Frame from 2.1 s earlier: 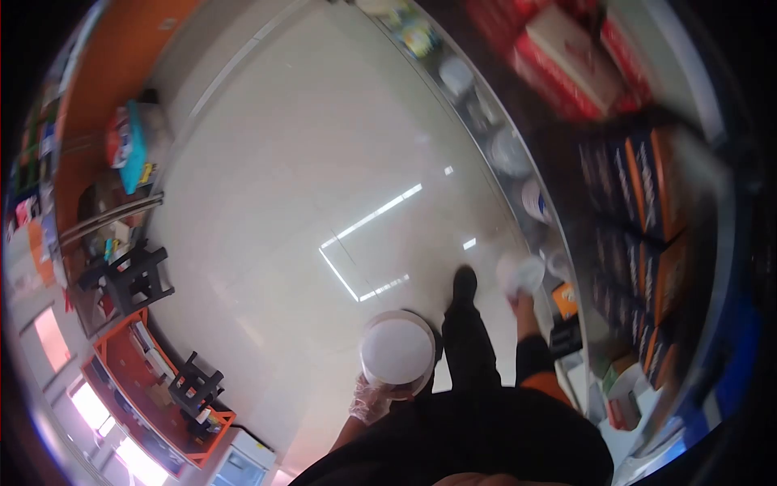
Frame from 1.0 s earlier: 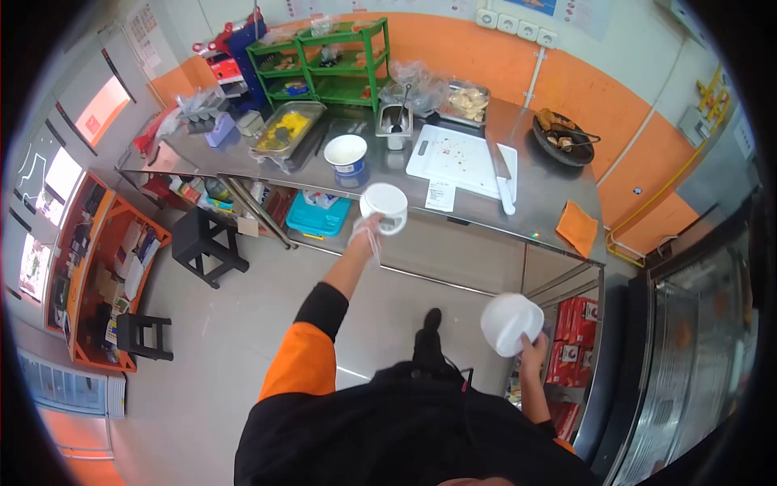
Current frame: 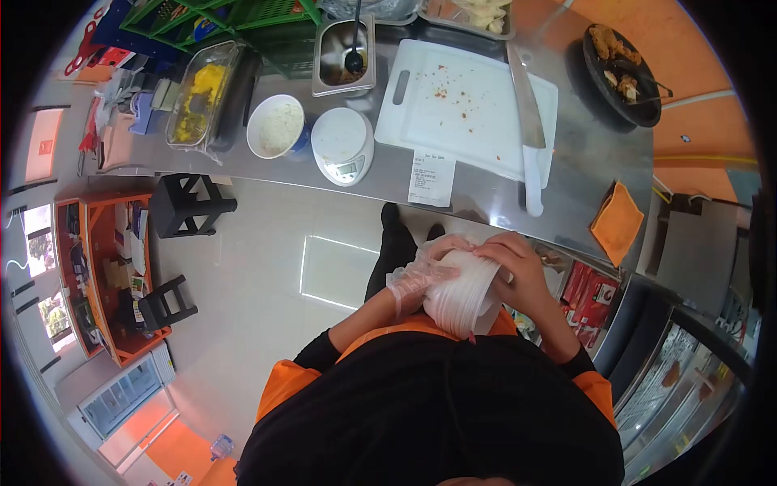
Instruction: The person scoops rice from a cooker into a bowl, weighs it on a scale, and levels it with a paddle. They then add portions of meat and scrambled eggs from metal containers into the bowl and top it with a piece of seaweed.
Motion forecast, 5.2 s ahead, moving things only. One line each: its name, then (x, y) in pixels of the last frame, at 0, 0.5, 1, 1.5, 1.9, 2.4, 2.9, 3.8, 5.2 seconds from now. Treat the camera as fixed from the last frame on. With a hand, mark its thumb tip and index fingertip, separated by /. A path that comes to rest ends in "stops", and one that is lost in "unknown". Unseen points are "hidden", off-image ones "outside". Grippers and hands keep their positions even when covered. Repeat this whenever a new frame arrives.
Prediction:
stack of white plastic divided trays: (464, 293) (465, 301) (504, 291) (517, 346) (449, 411) outside outside outside outside
white plastic divided tray: hidden hidden (438, 273) (451, 323) (389, 399) (462, 480) outside hidden hidden
left hand: (464, 275)/(471, 254) (456, 275)/(469, 259) (414, 255)/(429, 236) (417, 308)/(420, 282) (394, 388)/(424, 406) (459, 475)/(473, 472) outside outside outside
right hand: (499, 272)/(482, 253) (500, 276)/(483, 262) (546, 282)/(543, 260) (537, 347)/(545, 331) (465, 421)/(472, 410) outside outside outside outside

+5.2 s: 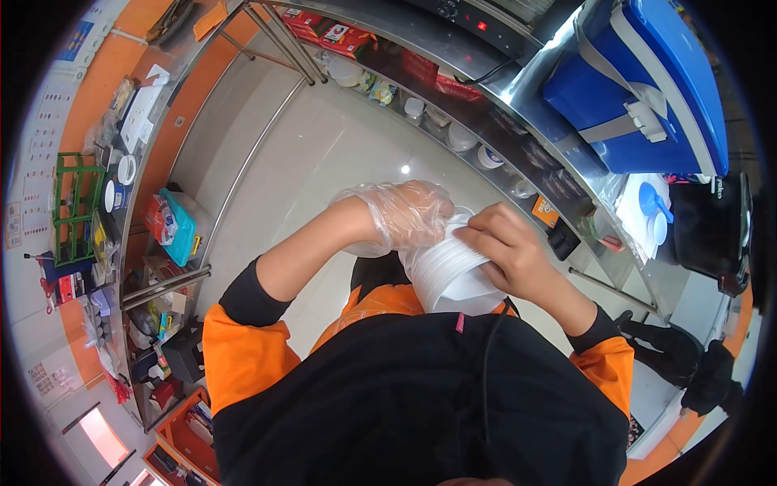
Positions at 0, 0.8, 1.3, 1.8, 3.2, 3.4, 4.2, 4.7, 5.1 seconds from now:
stack of white plastic divided trays: (454, 270) (529, 239) (535, 206) (542, 207) (490, 209) (507, 192) hidden hidden hidden
white plastic divided tray: hidden (377, 231) (433, 213) (413, 184) (395, 182) (386, 186) (230, 289) (125, 225) (106, 197)
white plastic divided tray: hidden (447, 218) (467, 203) (458, 201) (408, 195) (392, 196) hidden hidden hidden
left hand: (439, 233)/(437, 218) (434, 196)/(429, 189) (422, 186)/(429, 185) (401, 182)/(409, 180) (392, 187)/(393, 193) (383, 194)/(384, 199) (241, 298)/(251, 291) (129, 243)/(134, 244) (107, 211)/(109, 212)
right hand: (484, 256)/(466, 232) (569, 227)/(577, 197) (558, 188)/(545, 179) (571, 199)/(559, 184) (493, 218)/(495, 219) (509, 196)/(507, 198) (337, 220)/(332, 219) (170, 152)/(171, 152) (123, 168)/(123, 165)

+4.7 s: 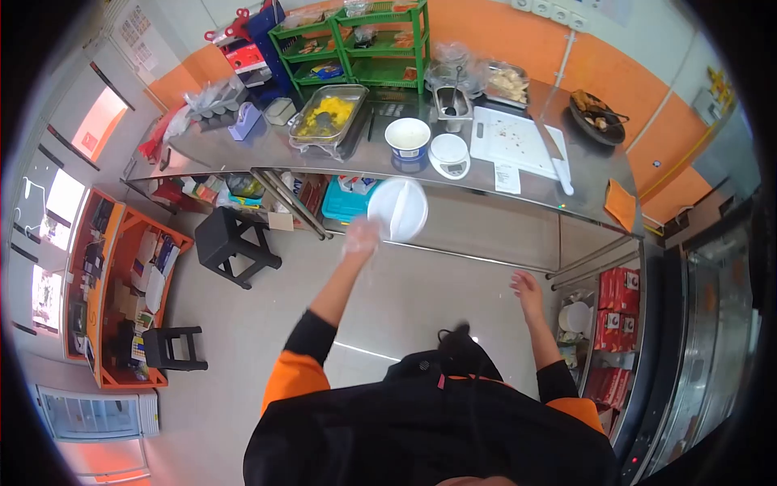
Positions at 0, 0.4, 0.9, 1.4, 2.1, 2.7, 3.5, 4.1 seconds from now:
white digital kitchen scale: (449, 156) (449, 156) (445, 139) (446, 138) (423, 134) (396, 134) stops
white plastic divided tray: (398, 209) (408, 126) (406, 124) (401, 127) (385, 100) (397, 104) (390, 85) (390, 85)
blue and white paper bowl of rice: (408, 141) (408, 141) (408, 141) (403, 145) (385, 116) (397, 116) (391, 97) (391, 97)
left hand: (376, 226)/(373, 228) (390, 141)/(388, 141) (387, 126)/(384, 125) (387, 128)/(383, 126) (369, 116)/(366, 109) (383, 112)/(379, 110) (355, 98)/(354, 98) (356, 104)/(353, 102)
right hand: (517, 276)/(513, 271) (465, 166)/(466, 160) (428, 140)/(440, 125) (421, 135)/(426, 127) (413, 144)/(422, 129) (395, 142)/(411, 120) (403, 147)/(399, 137) (403, 147)/(400, 138)

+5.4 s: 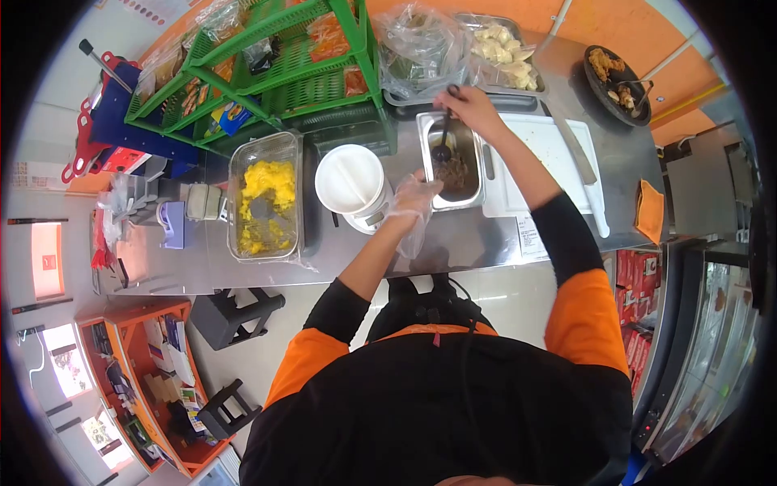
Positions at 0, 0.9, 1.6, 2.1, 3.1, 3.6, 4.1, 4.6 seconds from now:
steel pan of meat: (450, 159) (361, 140) (312, 166) (284, 167) (257, 188) (257, 188) (264, 188) (290, 184)
small black ladle: (446, 129) (419, 173) (373, 169) (362, 148) (375, 191) (373, 193) (375, 157) (329, 217)
left hand: (436, 187)/(431, 182) (359, 186)/(353, 170) (325, 209)/(314, 191) (312, 206)/(299, 192) (281, 214)/(270, 203) (281, 215)/(270, 204) (287, 218)/(276, 206) (311, 226)/(300, 212)
right hand: (438, 105)/(438, 102) (449, 174)/(437, 177) (411, 155)/(400, 163) (414, 138)/(402, 144) (392, 206)/(391, 202) (387, 208)/(383, 204) (412, 164)/(403, 167) (337, 222)/(330, 221)

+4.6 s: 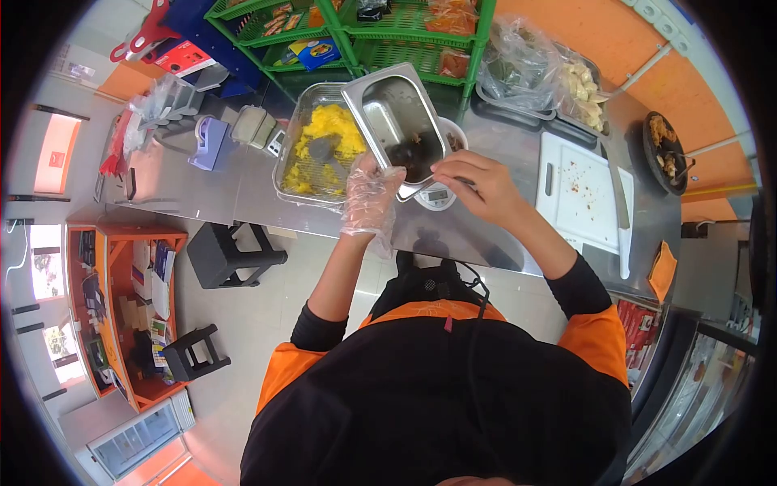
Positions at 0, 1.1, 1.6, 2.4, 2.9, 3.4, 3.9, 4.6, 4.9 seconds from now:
steel pan of meat: (397, 128) (385, 119) (349, 124) (353, 120) (343, 123) (340, 131) stops
small black ladle: (435, 171) (454, 143) (474, 142) (497, 140) (509, 133) (470, 125) (462, 159) (451, 177) (455, 177)
left hand: (401, 177)/(393, 159) (402, 167)/(387, 146) (367, 162)/(355, 149) (370, 165)/(353, 148) (359, 170)/(342, 152) stops
right hand: (448, 177)/(442, 173) (507, 154)/(495, 154) (501, 157)/(495, 153) (532, 160)/(521, 158) (550, 152)/(542, 150) (499, 127)/(489, 129) (473, 171)/(471, 172) (460, 198)/(461, 194) (464, 196)/(465, 192)

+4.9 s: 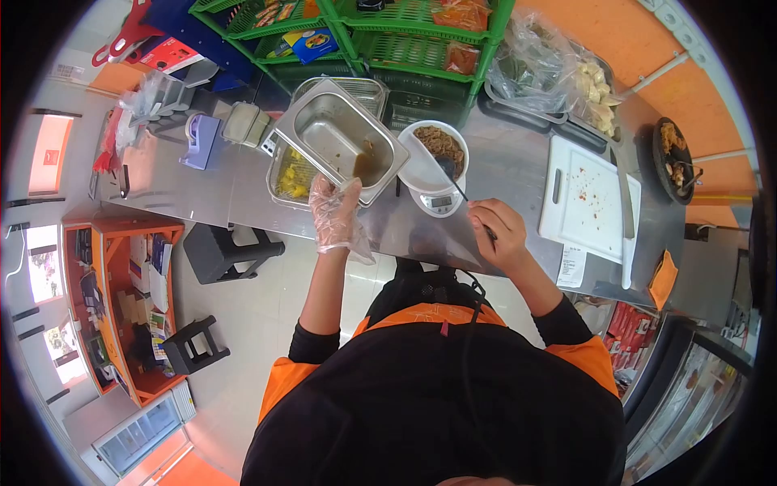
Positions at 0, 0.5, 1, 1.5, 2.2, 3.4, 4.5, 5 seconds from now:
steel pan of meat: (341, 140) (337, 134) (330, 138) (332, 142) (388, 133) (437, 106) (461, 127) (459, 120)
small black ladle: (464, 196) (500, 167) (506, 139) (479, 132) (417, 204) (484, 138) (511, 189) (509, 191)
left hand: (360, 183)/(342, 167) (354, 181)/(337, 165) (349, 186)/(327, 168) (351, 196)/(332, 178) (390, 201)/(381, 174) (429, 165)/(417, 152) (439, 180)/(440, 176) (440, 175)/(439, 171)
right hand: (472, 217)/(473, 213) (535, 192)/(523, 190) (479, 184)/(471, 168) (449, 200)/(452, 187) (438, 251)/(436, 238) (505, 151)/(501, 147) (532, 207)/(527, 204) (532, 207)/(526, 204)

